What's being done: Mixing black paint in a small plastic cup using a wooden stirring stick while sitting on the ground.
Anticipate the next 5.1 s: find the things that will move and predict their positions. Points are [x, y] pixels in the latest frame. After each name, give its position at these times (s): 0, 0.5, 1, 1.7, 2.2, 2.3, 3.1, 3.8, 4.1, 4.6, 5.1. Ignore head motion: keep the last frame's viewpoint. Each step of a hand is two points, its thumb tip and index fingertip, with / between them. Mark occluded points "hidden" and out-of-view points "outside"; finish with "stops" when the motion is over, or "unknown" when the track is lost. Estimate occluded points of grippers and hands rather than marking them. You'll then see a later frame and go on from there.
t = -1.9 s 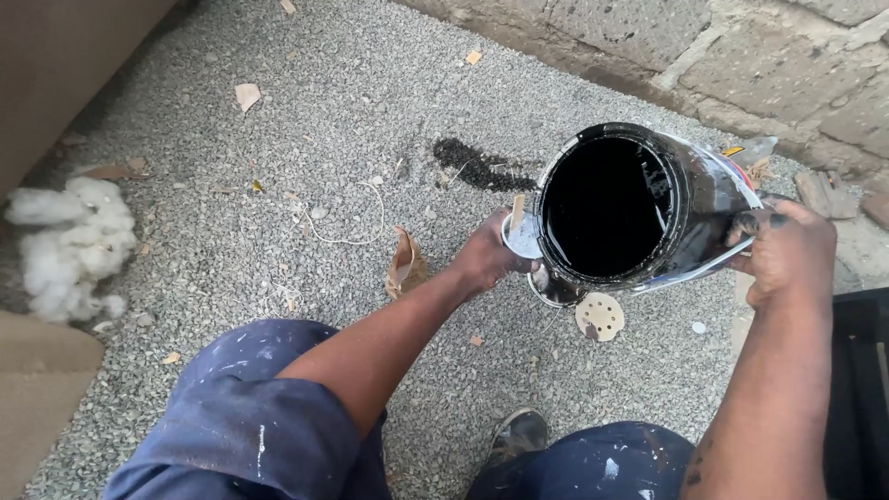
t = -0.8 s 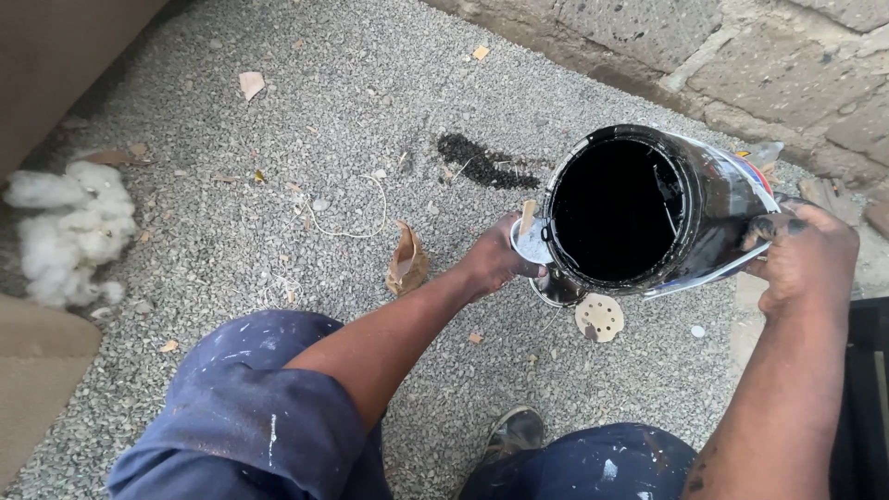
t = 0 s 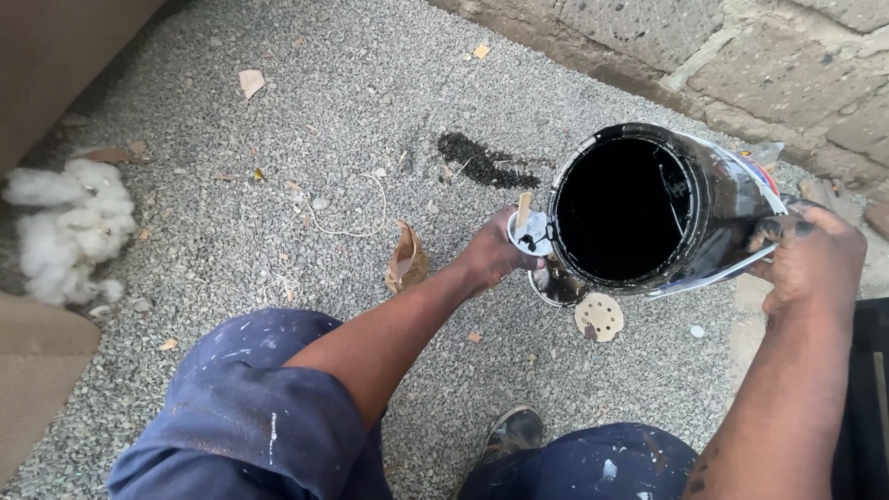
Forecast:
open can of black paint: [657, 210] [657, 207] [668, 202] [662, 204] [663, 202] [664, 202] [648, 199] [638, 201] [635, 201] [626, 197] [566, 234]
small white plastic cup: [531, 232] [531, 233] [534, 232] [531, 232] [533, 232] [534, 233] [524, 211] [523, 214] [516, 204] [514, 196] [490, 191]
wooden stirring stick: [522, 211] [524, 212] [524, 212] [523, 210] [523, 210] [524, 211] [509, 190] [515, 188] [507, 176] [501, 168] [479, 169]
left hand: [538, 263]/[522, 209] [539, 267]/[520, 209] [540, 264]/[531, 214] [538, 264]/[524, 209] [539, 264]/[531, 213] [537, 266]/[536, 220] [539, 243]/[521, 196] [528, 241]/[526, 206] [520, 227]/[515, 188] [523, 216]/[518, 189] [508, 218]/[486, 190]
right hand: [781, 208]/[781, 201] [777, 212]/[782, 196] [799, 250]/[804, 196] [785, 218]/[785, 193] [792, 233]/[788, 197] [783, 214]/[781, 199] [741, 235]/[736, 231] [719, 247]/[726, 234] [714, 252]/[721, 239] [690, 254]/[698, 243] [619, 267]/[613, 251]

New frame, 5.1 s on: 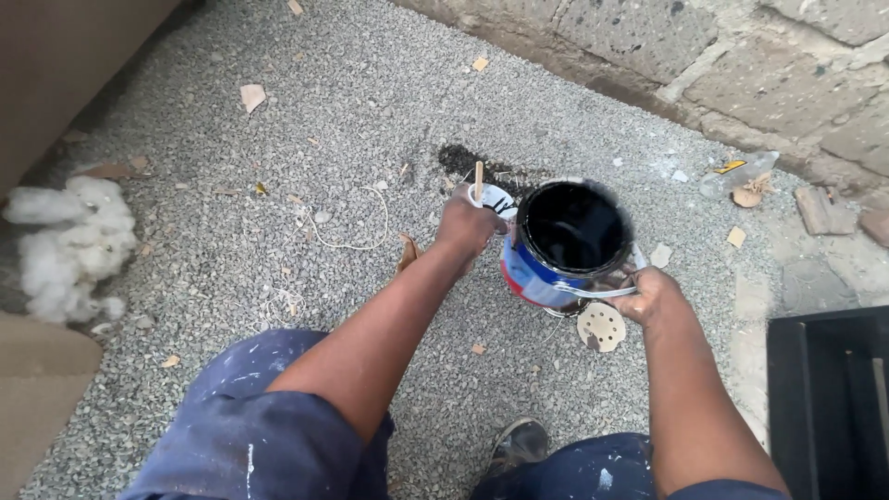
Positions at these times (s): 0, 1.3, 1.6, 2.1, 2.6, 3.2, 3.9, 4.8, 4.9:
open can of black paint: [565, 244] [501, 277] stops
small white plastic cup: [490, 204] [546, 267] [532, 230] [520, 215] [511, 215] [504, 213] stops
wooden stirring stick: [479, 182] [553, 239] [580, 222] [553, 216] [544, 203] [524, 211] [518, 225] [514, 221] [512, 209]
left hand: [509, 231]/[486, 203] [531, 291]/[552, 255] [525, 236]/[529, 230] [488, 189]/[504, 214] [478, 176]/[501, 202] [451, 174]/[491, 200] [457, 184]/[482, 197] [467, 196]/[477, 199] [475, 199]/[483, 200]
right hand: [619, 277]/[612, 260] [577, 232]/[574, 232] [586, 232]/[589, 234] [544, 227]/[551, 243] [559, 203]/[567, 236] [535, 232]/[548, 257] [535, 229]/[531, 225] [528, 228]/[540, 253] [534, 221]/[535, 246]

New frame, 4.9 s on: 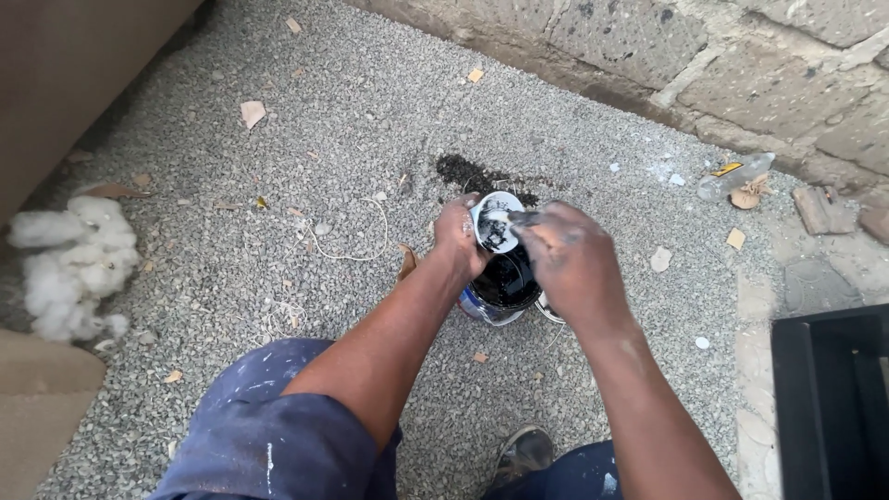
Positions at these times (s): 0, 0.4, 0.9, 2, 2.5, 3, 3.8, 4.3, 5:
small white plastic cup: [497, 222] [495, 225] [493, 227] [479, 227] [477, 335] [476, 364] [485, 351] [477, 352] [473, 369]
wooden stirring stick: [503, 217] [501, 221] [500, 253] [483, 259] [470, 366] [474, 398] [484, 383] [486, 400] [476, 414]
left hand: [470, 208]/[477, 209] [464, 213]/[476, 214] [455, 214]/[459, 215] [442, 217]/[465, 216] [450, 316]/[470, 306] [452, 340]/[453, 348] [448, 340]/[461, 341] [445, 344]/[454, 343] [444, 330]/[456, 336]
right hand: [524, 228]/[526, 252] [517, 238]/[530, 253] [510, 250]/[508, 262] [500, 277]/[502, 288] [489, 391]/[497, 379] [488, 414]/[474, 415] [497, 410]/[499, 423] [525, 421]/[523, 428] [504, 418]/[507, 438]

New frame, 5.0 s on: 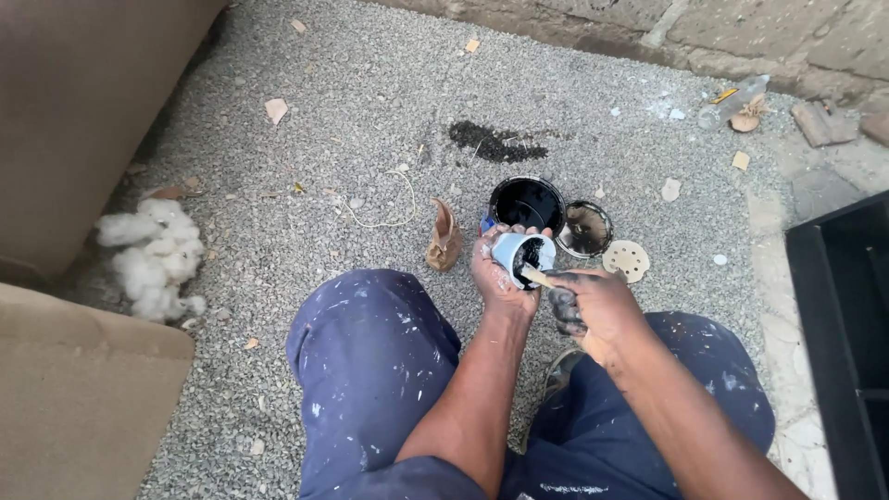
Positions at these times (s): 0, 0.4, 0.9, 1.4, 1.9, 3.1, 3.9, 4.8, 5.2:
wooden stirring stick: [536, 275] [526, 279] [531, 274] [554, 258] [527, 273] [543, 261] hidden [540, 247] [532, 282]
left hand: [495, 231]/[506, 234] [492, 235]/[502, 237] [493, 242]/[502, 243] [495, 244]/[501, 247] [500, 249]/[503, 251] [497, 245]/[496, 256] [493, 239]/[503, 245] [498, 233]/[498, 236] [487, 237]/[495, 239]
right hand: [559, 274]/[564, 286] [515, 278]/[540, 300] [555, 304]/[568, 327] [573, 257]/[599, 293] [562, 283]/[558, 300] [561, 268]/[559, 283] [524, 280]/[525, 291] [572, 266]/[546, 252] [548, 279]/[537, 294]

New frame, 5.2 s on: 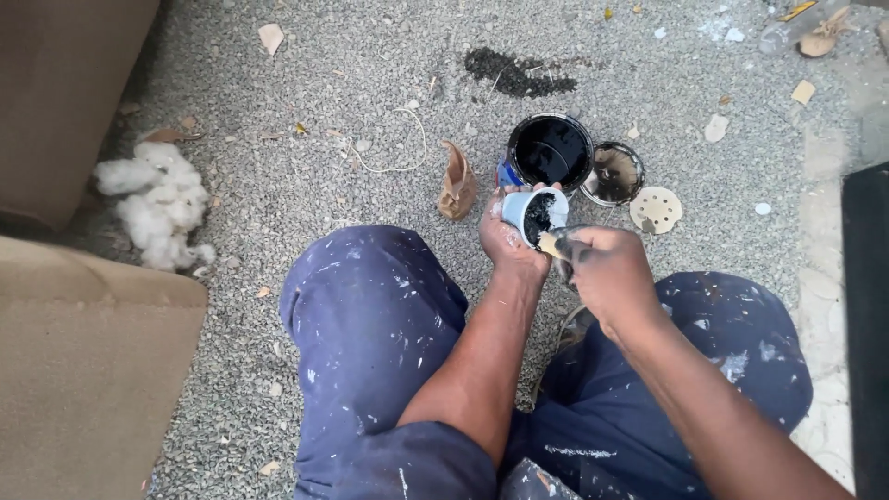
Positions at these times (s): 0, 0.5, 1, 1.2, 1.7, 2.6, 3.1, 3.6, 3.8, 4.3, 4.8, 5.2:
small white plastic cup: [535, 217] [542, 207] [549, 208] [549, 209] [546, 207] [545, 213] [548, 212] [551, 213] [547, 210] [556, 218] stops
wooden stirring stick: [550, 244] [543, 241] [560, 221] [569, 211] [557, 211] [559, 237] [549, 240] [554, 239] [553, 227] [564, 210] [582, 207] [579, 240]
left hand: [502, 189]/[510, 192] [510, 177]/[522, 183] [518, 191]/[523, 194] [517, 192]/[517, 195] [514, 203]/[514, 207] [514, 181]/[524, 185] [522, 178]/[531, 184] [518, 189]/[525, 194] [514, 186]/[521, 190] [534, 198]/[536, 204] [520, 196]/[531, 189] [526, 187]/[537, 189]
right hand: [569, 241]/[555, 259] [547, 241]/[559, 254] [584, 240]/[591, 239] [599, 221]/[603, 239] [600, 229]/[595, 225] [564, 229]/[564, 257] [555, 245]/[575, 282] [569, 263]/[584, 287] [584, 231]/[570, 259] [575, 211]/[596, 242] [611, 223]/[608, 235] [589, 235]/[584, 231]

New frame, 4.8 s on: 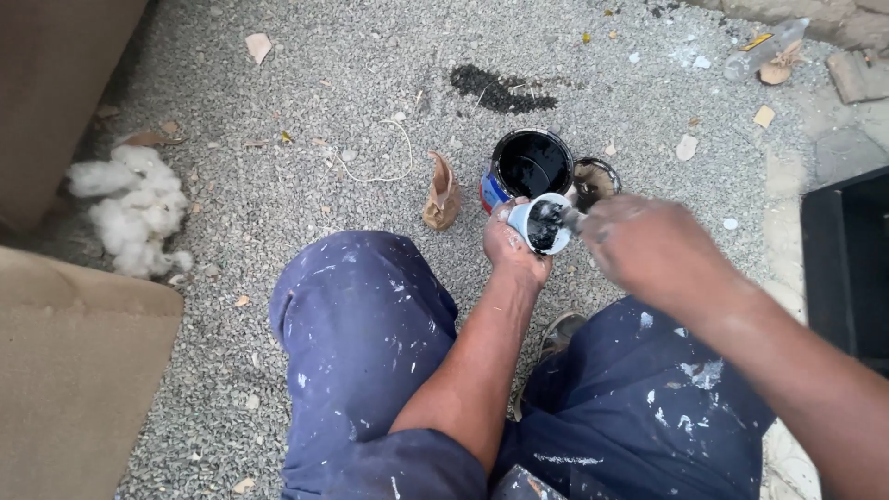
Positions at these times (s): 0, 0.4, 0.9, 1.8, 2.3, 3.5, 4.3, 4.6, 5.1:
wooden stirring stick: [569, 217] [567, 248] [561, 232] [568, 213] hidden [564, 218] [543, 261] [539, 255] [553, 231]
left hand: [508, 206]/[519, 200] [514, 198]/[524, 200] [515, 203]/[521, 205] [509, 207]/[512, 206] [510, 215]/[507, 220] [521, 207]/[509, 218] [515, 206]/[525, 210] stops
right hand: [597, 232]/[593, 244] [577, 243]/[572, 239] [569, 252]/[581, 249] [599, 219]/[582, 218] [551, 253]/[563, 282] [606, 222]/[596, 232] [550, 261]/[546, 265] [549, 270]/[542, 278] [579, 257]/[578, 272]

